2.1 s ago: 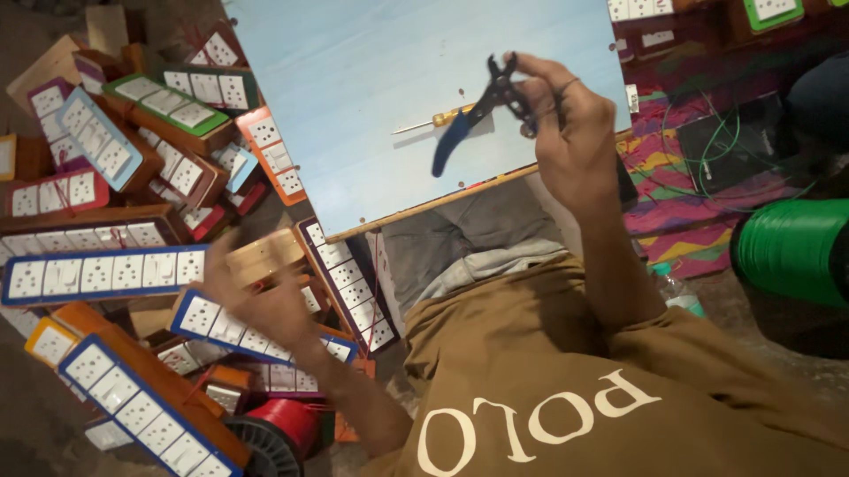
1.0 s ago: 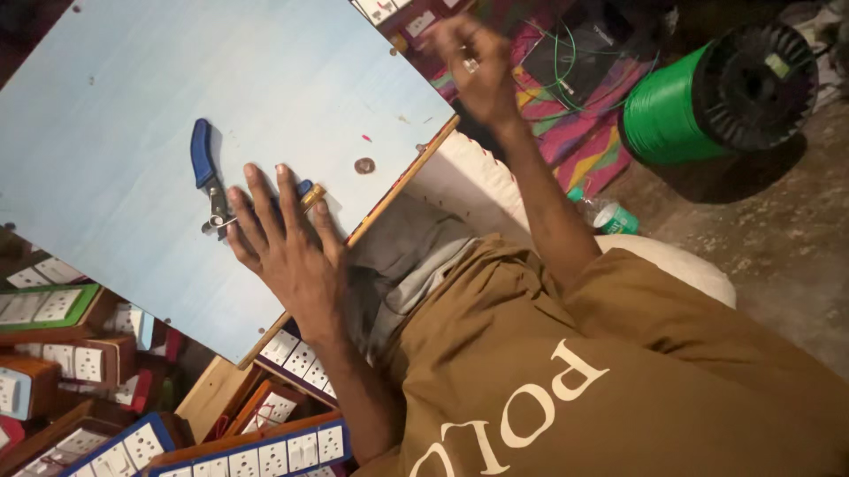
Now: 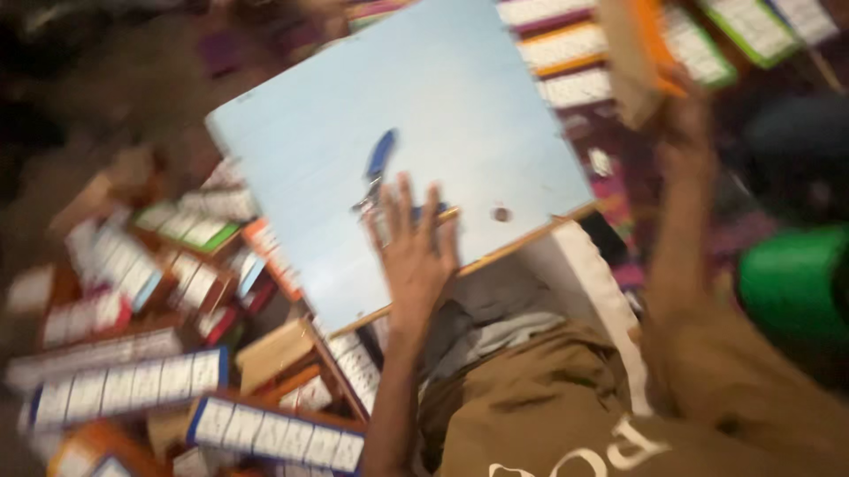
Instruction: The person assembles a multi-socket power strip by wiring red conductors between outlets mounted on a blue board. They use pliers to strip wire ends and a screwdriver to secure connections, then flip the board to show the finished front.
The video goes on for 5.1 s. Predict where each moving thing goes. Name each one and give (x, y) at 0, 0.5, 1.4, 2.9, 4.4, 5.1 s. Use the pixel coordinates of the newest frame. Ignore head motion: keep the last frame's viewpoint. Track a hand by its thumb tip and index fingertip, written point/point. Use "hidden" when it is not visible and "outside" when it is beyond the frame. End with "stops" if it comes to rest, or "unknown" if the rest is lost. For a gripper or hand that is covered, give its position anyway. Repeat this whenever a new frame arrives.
yellow six-module power strip: (637, 56) (435, 172) (420, 189) (449, 176) stops
yellow-handled screwdriver: (446, 216) (360, 170) (400, 171) stops
left hand: (451, 219)/(433, 182) (348, 168)/(301, 136) outside (609, 185)/(644, 201) (674, 101)/(760, 124) (767, 201)/(768, 188)
right hand: (668, 60)/(649, 43) (427, 292)/(456, 210) (412, 311)/(426, 237) (616, 265)/(612, 247) (744, 135)/(757, 118) outside

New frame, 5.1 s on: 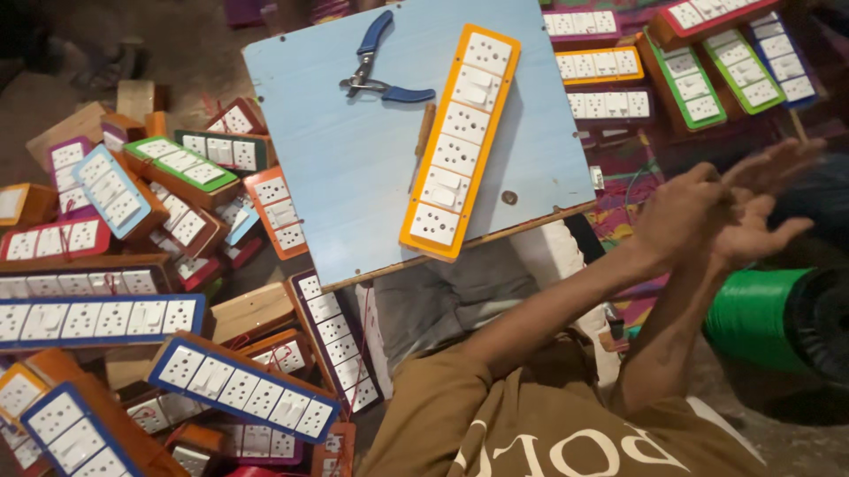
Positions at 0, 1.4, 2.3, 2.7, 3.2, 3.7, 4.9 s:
yellow six-module power strip: (462, 140) (462, 140) (462, 140) (462, 140) (419, 143) (424, 179) (421, 230)
left hand: (734, 215)/(736, 204) (582, 278)/(592, 270) (588, 269)/(590, 258) (575, 288)/(581, 267) (415, 222)/(372, 169) (373, 243)/(360, 179) (378, 268)/(308, 225)
right hand: (822, 219)/(817, 154) (559, 325)/outside unknown

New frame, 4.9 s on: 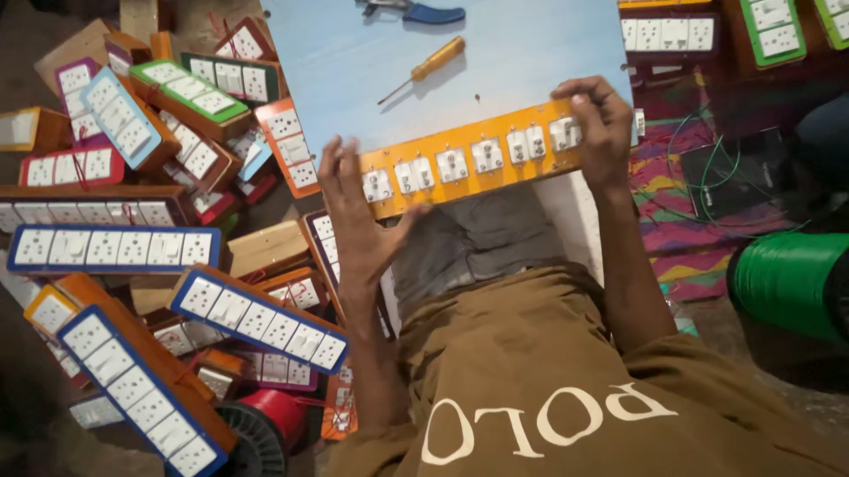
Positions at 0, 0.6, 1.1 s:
left hand: (425, 197)/(355, 142) (386, 237)/(370, 214) (376, 241)/(366, 227)
right hand: (582, 96)/(565, 93) (631, 105)/(608, 94) (419, 58)/(427, 23)

